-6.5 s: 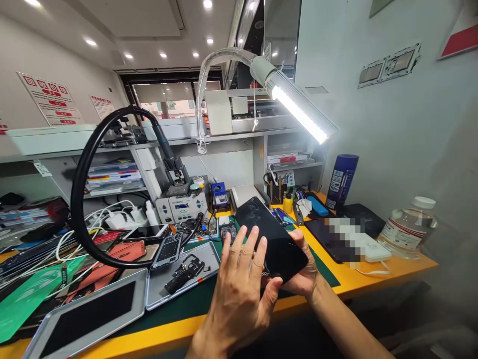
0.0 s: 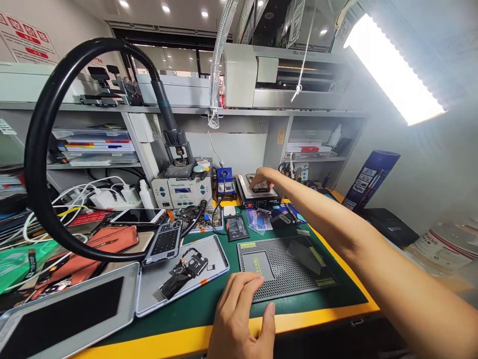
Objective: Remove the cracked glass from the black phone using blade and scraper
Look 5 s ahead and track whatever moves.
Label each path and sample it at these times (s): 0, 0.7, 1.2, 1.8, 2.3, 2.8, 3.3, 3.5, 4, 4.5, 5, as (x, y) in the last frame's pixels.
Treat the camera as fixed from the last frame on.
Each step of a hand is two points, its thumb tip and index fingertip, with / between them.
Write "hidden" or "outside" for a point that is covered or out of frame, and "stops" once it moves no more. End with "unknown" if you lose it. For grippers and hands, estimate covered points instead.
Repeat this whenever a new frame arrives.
black phone with cracked glass: hidden hidden (259, 179) (286, 253) (277, 257) (275, 259) (271, 262) (274, 264) (274, 261) (273, 254) (270, 253)
left hand: (261, 304)/(267, 283) (261, 304)/(266, 284) (262, 304)/(267, 284) (254, 241)/(252, 233) (246, 246)/(247, 246) (245, 253)/(245, 251) (239, 260)/(237, 253) (240, 259)/(240, 255) (240, 255)/(241, 251) (242, 252)/(248, 252) (243, 247)/(247, 245)

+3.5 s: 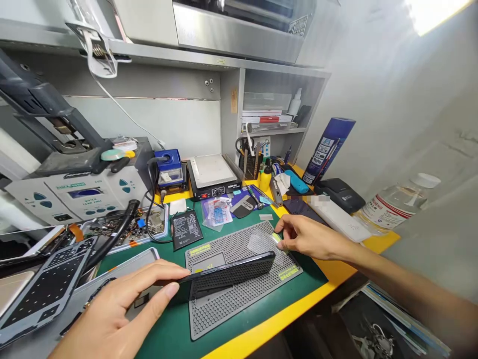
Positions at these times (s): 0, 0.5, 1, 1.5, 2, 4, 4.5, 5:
black phone with cracked glass: (228, 275) (231, 271) (238, 270) (237, 265) (235, 268) (223, 269) (224, 263) (230, 262)
thin razor blade: hidden (243, 205) (238, 210) (233, 214) (204, 223) hidden hidden (191, 247)
left hand: (177, 287)/(181, 276) (177, 279)/(185, 267) (176, 279)/(189, 272) (179, 269)/(191, 259) (182, 269)/(190, 262) (204, 313)/(182, 259) (193, 279)/(174, 249) (187, 295)/(177, 261)
right hand: (278, 246)/(277, 237) (250, 208)/(257, 208) (245, 213)/(243, 211) (247, 218)/(245, 214) (222, 222)/(229, 223) unknown

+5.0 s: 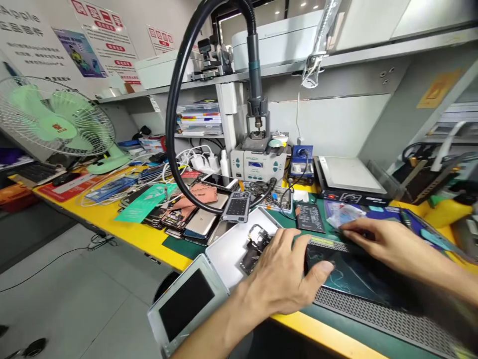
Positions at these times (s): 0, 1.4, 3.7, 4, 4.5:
black phone with cracked glass: (357, 276) hidden (353, 278) (354, 281) (370, 307)
open hinged metal case with phone parts: (218, 271) (162, 290) (184, 204) stops
thin razor blade: (340, 234) (343, 258) (339, 238) (347, 229) (326, 258)
left hand: (330, 268)/(313, 238) outside (295, 287)/(299, 245) (318, 277)/(321, 242) (315, 288)/(322, 248)
right hand: (346, 230)/(337, 231) (240, 274)/(254, 287) (352, 240)/(344, 236) (357, 231)/(356, 230) (339, 247)/(335, 251)

